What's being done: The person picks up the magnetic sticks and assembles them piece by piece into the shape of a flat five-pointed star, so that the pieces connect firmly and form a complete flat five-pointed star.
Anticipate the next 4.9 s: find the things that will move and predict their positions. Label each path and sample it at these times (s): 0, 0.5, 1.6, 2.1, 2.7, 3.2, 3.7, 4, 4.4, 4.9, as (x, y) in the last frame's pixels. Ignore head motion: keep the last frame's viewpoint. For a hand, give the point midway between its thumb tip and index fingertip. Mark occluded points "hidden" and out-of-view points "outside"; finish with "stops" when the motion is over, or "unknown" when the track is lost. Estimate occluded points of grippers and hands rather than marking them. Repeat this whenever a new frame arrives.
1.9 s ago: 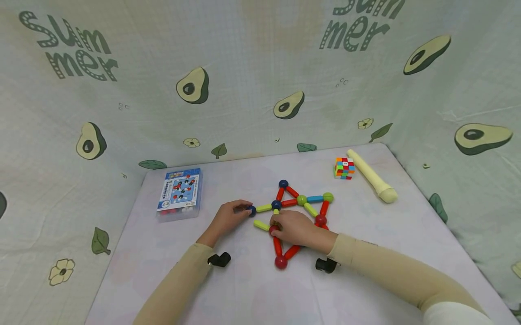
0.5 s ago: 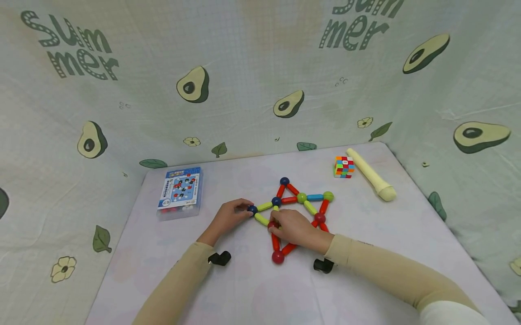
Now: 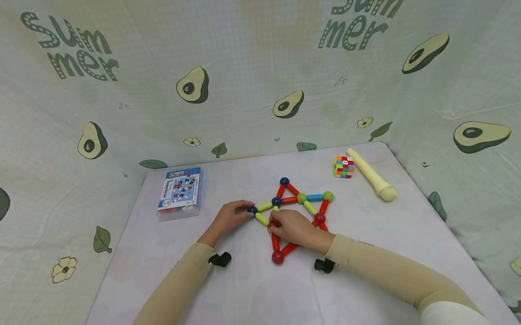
colorful magnetic stick-and-ball star: (292, 216) (283, 215) (271, 211) stops
left hand: (255, 212) (246, 208) (248, 219) (251, 218) (251, 219) (253, 217) (251, 217) (234, 204) (244, 197) (254, 192)
right hand: (271, 230) (277, 224) (295, 215) (292, 214) (289, 213) (287, 213) (287, 212) (292, 202) (284, 192) (280, 189)

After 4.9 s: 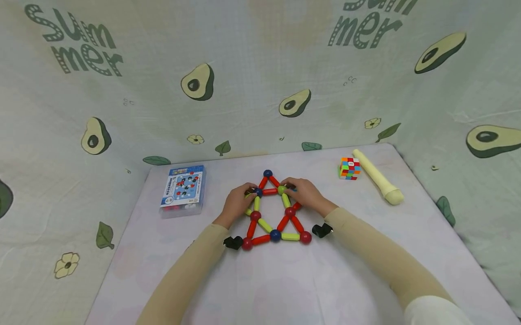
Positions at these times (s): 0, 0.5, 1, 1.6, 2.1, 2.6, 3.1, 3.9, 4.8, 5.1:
left hand: (257, 192) (257, 193) (257, 210) (260, 221) (258, 222) (257, 225) (257, 225) (259, 223) (234, 206) (238, 207)
right hand: (284, 190) (283, 190) (290, 201) (289, 217) (292, 218) (292, 218) (292, 218) (292, 218) (308, 196) (309, 197)

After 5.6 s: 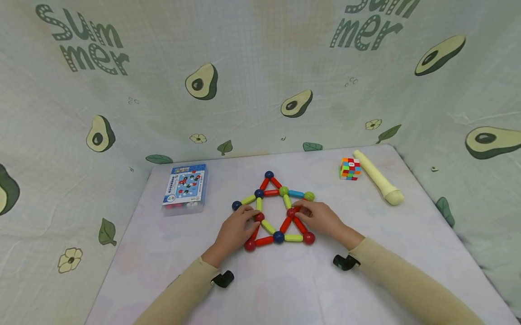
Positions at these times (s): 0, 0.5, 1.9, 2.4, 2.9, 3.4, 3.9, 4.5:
left hand: (259, 220) (262, 222) (256, 234) (256, 234) (256, 226) (258, 220) (257, 215) (256, 214)

